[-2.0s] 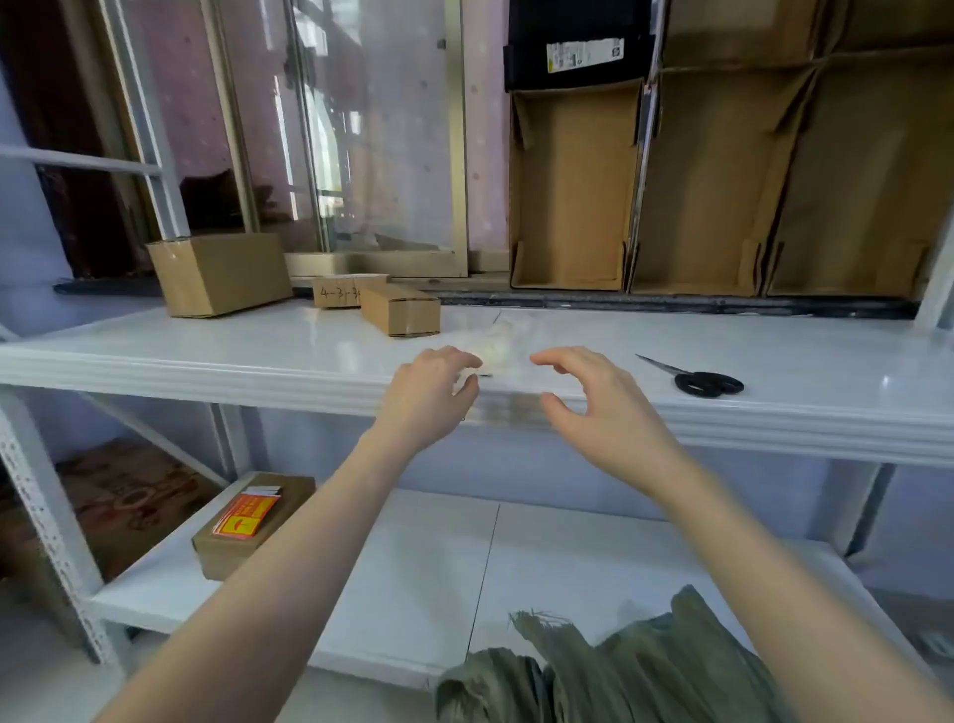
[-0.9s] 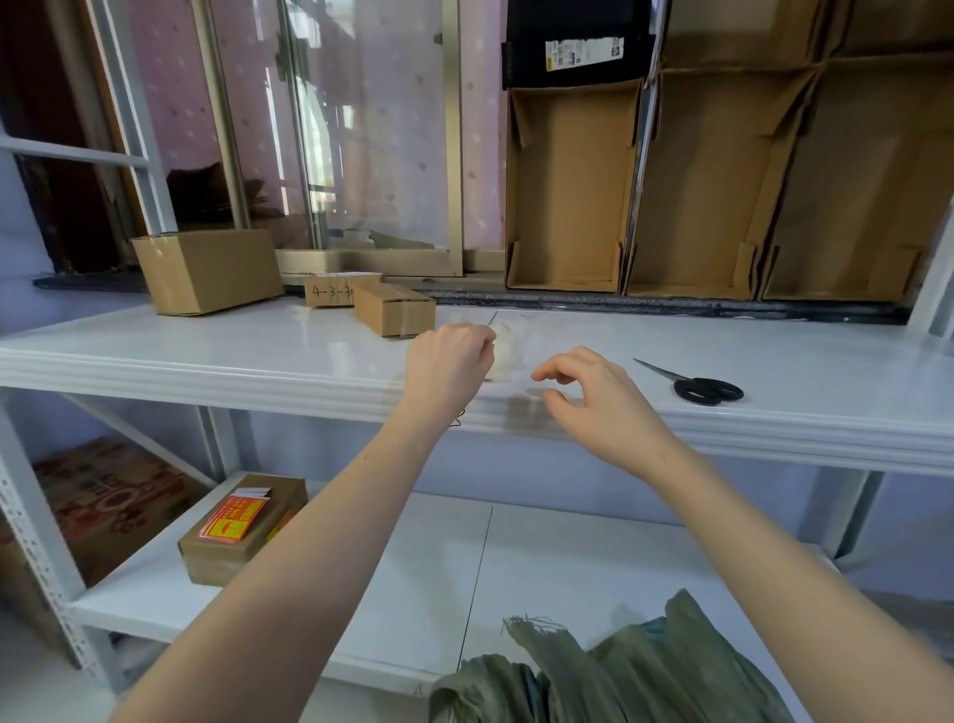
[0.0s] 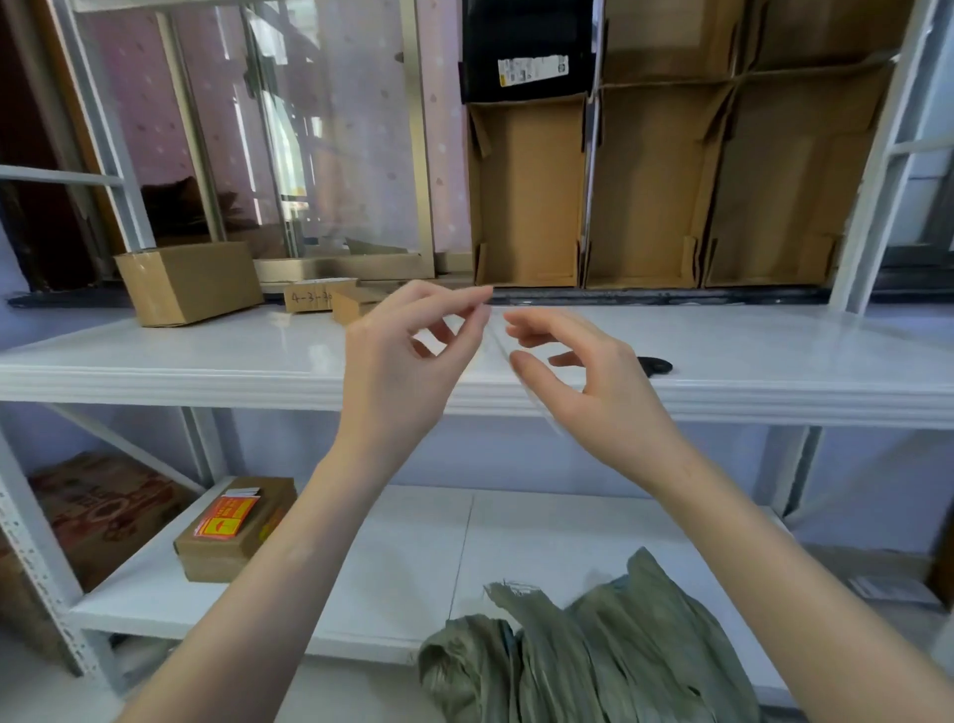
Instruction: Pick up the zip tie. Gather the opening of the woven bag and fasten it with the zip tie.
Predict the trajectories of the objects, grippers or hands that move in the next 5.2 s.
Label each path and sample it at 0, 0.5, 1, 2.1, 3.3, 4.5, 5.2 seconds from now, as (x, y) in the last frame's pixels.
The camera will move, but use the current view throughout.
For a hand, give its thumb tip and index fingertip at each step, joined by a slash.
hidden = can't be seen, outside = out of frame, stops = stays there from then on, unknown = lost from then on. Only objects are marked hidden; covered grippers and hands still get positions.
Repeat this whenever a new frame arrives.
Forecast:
white zip tie: (522, 370) (646, 546) hidden (702, 573) (679, 583) (691, 582) hidden
green woven bag: (589, 663) (589, 663) (589, 663) (634, 720) outside outside outside
left hand: (479, 309)/(492, 289) (623, 563)/(618, 530) (646, 653)/(623, 604) (626, 577)/(619, 540) (619, 594)/(646, 581) (622, 595)/(611, 563) (674, 623)/(645, 579)
right hand: (514, 349)/(498, 312) (649, 547)/(640, 572) (696, 618)/(728, 632) (640, 596)/(678, 596) (615, 613)/(643, 584) (622, 616)/(657, 593) (617, 617)/(647, 595)

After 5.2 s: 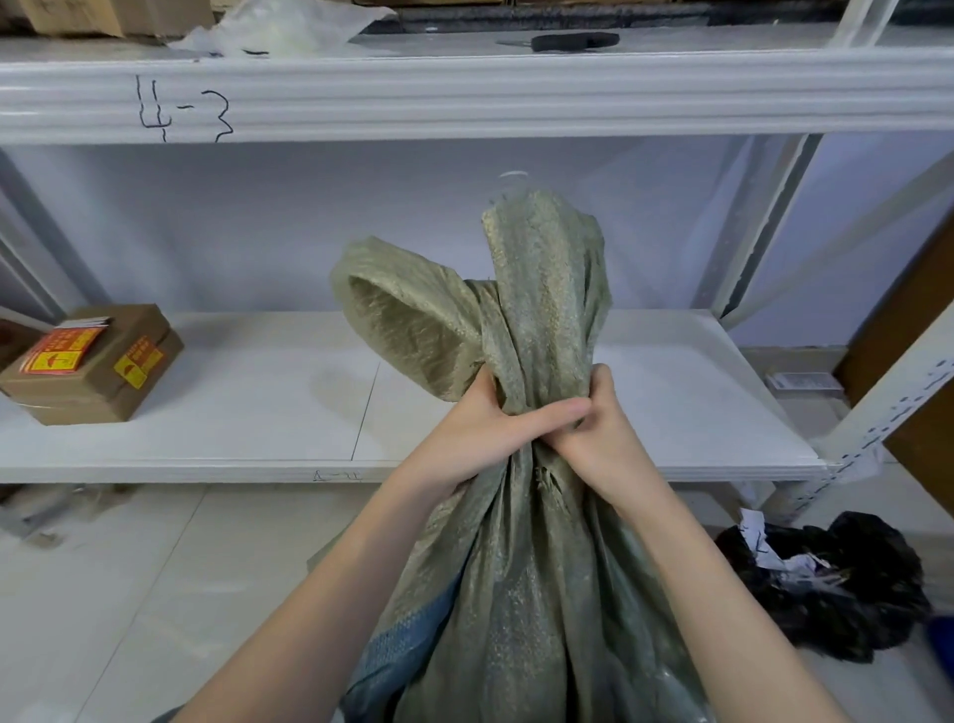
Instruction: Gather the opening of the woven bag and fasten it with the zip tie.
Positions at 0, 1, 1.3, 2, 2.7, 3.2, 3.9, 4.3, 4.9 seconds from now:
white zip tie: hidden (622, 410) (716, 343) (571, 372) (561, 377) (532, 379) hidden hidden hidden
green woven bag: (522, 544) (500, 545) (501, 548) (515, 547) (511, 551) (507, 556) (501, 554) (509, 558) (504, 552)
left hand: (586, 405)/(557, 363) (545, 390)/(528, 366) (530, 375)/(523, 369) (549, 369)/(544, 354) (553, 393)/(549, 394) (529, 374)/(523, 376) (526, 387)/(514, 383) (549, 382)/(519, 403) (501, 385)/(493, 410)
right hand: (518, 407)/(558, 380) (661, 333)/(627, 353) (746, 333)/(707, 336) (568, 359)/(554, 368) (601, 351)/(577, 360) (539, 375)/(536, 386) (518, 390)/(524, 402) (524, 379)/(528, 400) (532, 376)/(544, 398)

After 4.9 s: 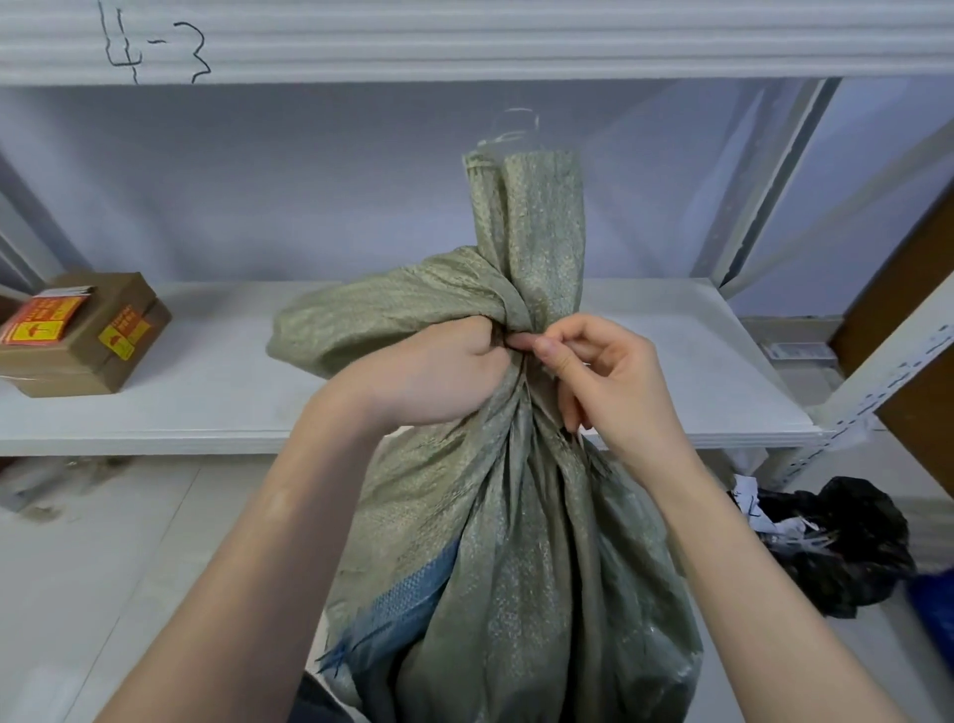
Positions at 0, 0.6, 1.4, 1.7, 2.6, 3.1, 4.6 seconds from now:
white zip tie: hidden (542, 345) (556, 338) (563, 339) (557, 336) stops
left hand: (503, 348)/(495, 373) (541, 358)/(539, 353) (548, 334)/(542, 350) (553, 335)/(551, 347) (563, 342)/(561, 335) (558, 351)/(557, 331) (537, 341)/(539, 338)
right hand: (536, 337)/(549, 359) (541, 338)/(543, 350) (580, 317)/(557, 327) (581, 319)/(562, 326) (558, 331)/(552, 328) (558, 333)/(577, 339) (568, 326)/(593, 335)

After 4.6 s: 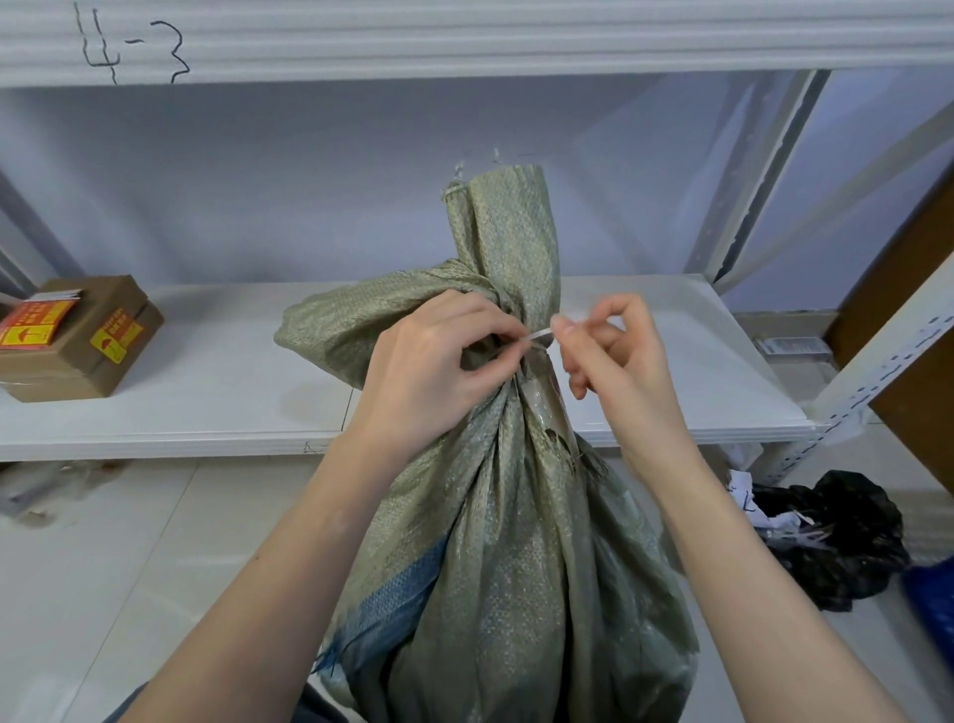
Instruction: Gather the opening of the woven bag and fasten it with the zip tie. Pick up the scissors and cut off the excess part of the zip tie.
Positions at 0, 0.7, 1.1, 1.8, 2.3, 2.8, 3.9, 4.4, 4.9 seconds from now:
white zip tie: (538, 334) (529, 348) (534, 345) (536, 346) (534, 349) (534, 346) (520, 361) stops
left hand: (523, 338)/(525, 335) (523, 355)/(524, 350) (517, 352)/(522, 347) (520, 356)/(517, 354) (515, 357)/(512, 355) (519, 353)/(521, 347) (494, 37)/outside outside (499, 14)/(562, 14)
right hand: (553, 322)/(579, 331) (541, 340)/(543, 391) (554, 320)/(533, 369) (541, 336)/(532, 364) (562, 326)/(542, 352) (556, 321)/(542, 357) outside outside outside

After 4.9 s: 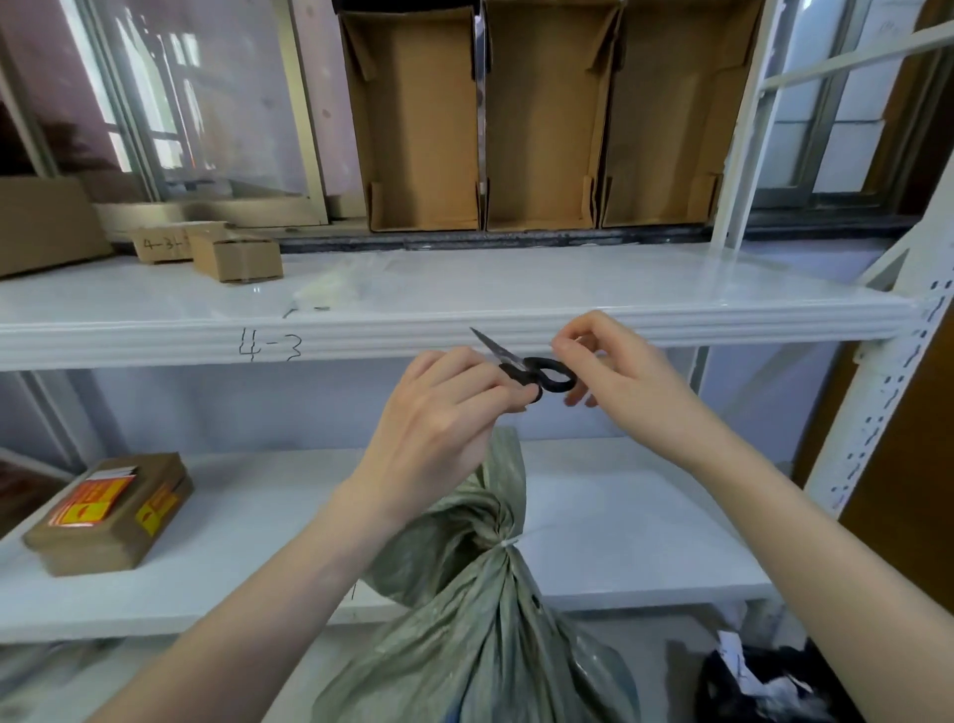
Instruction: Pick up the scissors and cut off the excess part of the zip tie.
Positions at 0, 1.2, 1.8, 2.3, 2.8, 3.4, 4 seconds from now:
white zip tie: (510, 541) (510, 541) (510, 541) (491, 529) stops
black-handled scissors: (523, 368) (515, 496) (536, 517) (541, 535) (530, 551) (521, 549) (517, 551)
left hand: (490, 382)/(520, 385) (529, 483)/(541, 502) (510, 528)/(531, 511) (497, 514)/(497, 512) (499, 501)/(488, 503) (520, 511)/(505, 515) (517, 508)/(506, 512)
right hand: (552, 340)/(550, 347) (518, 525)/(525, 518) (532, 547)/(533, 542) (528, 573)/(555, 555) (532, 584)/(556, 565) (530, 570)/(541, 553) (524, 573)/(549, 561)

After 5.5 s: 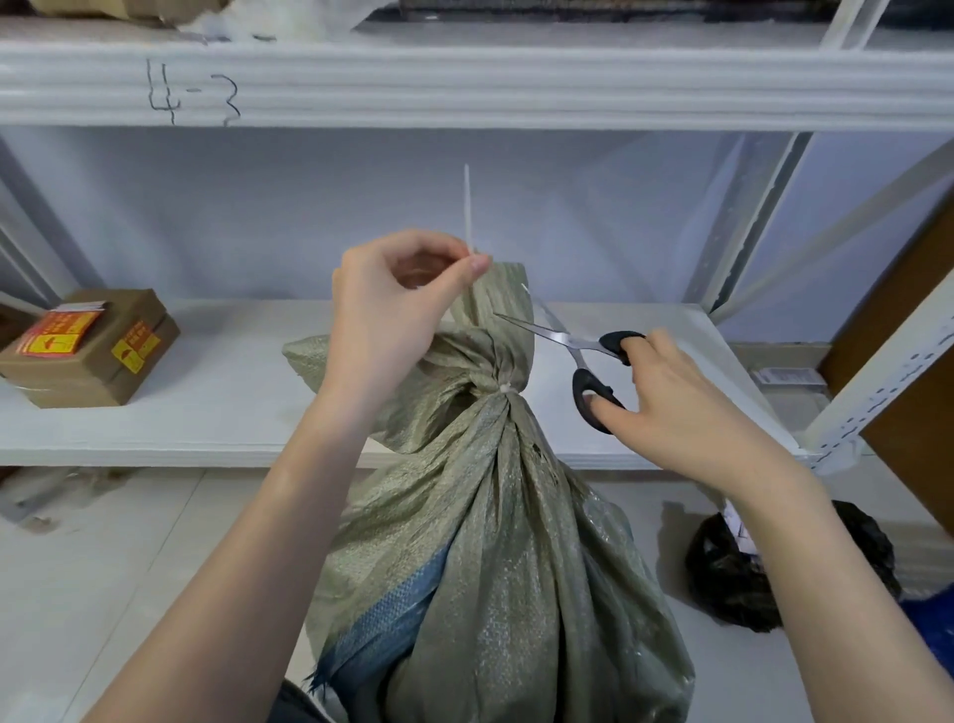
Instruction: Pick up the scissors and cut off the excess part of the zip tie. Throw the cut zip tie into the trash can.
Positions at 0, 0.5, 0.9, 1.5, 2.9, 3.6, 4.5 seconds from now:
black-handled scissors: (574, 344) (585, 40) (499, 24) (495, 40) stops
white zip tie tail piece: (468, 221) (440, 135) (407, 107) (439, 82) (854, 505) hidden hidden
left hand: (492, 256)/(479, 259) (433, 169)/(437, 163) (402, 128)/(411, 130) (426, 134)/(441, 119) (795, 482)/(811, 448) (762, 528)/(772, 502) (707, 397)/(727, 332)
right hand: (579, 383)/(597, 340) (588, 84)/(617, 70) (516, 17)/(533, 11) outside (876, 480)/(874, 491) (805, 529)/(794, 526) (783, 374)/(778, 332)

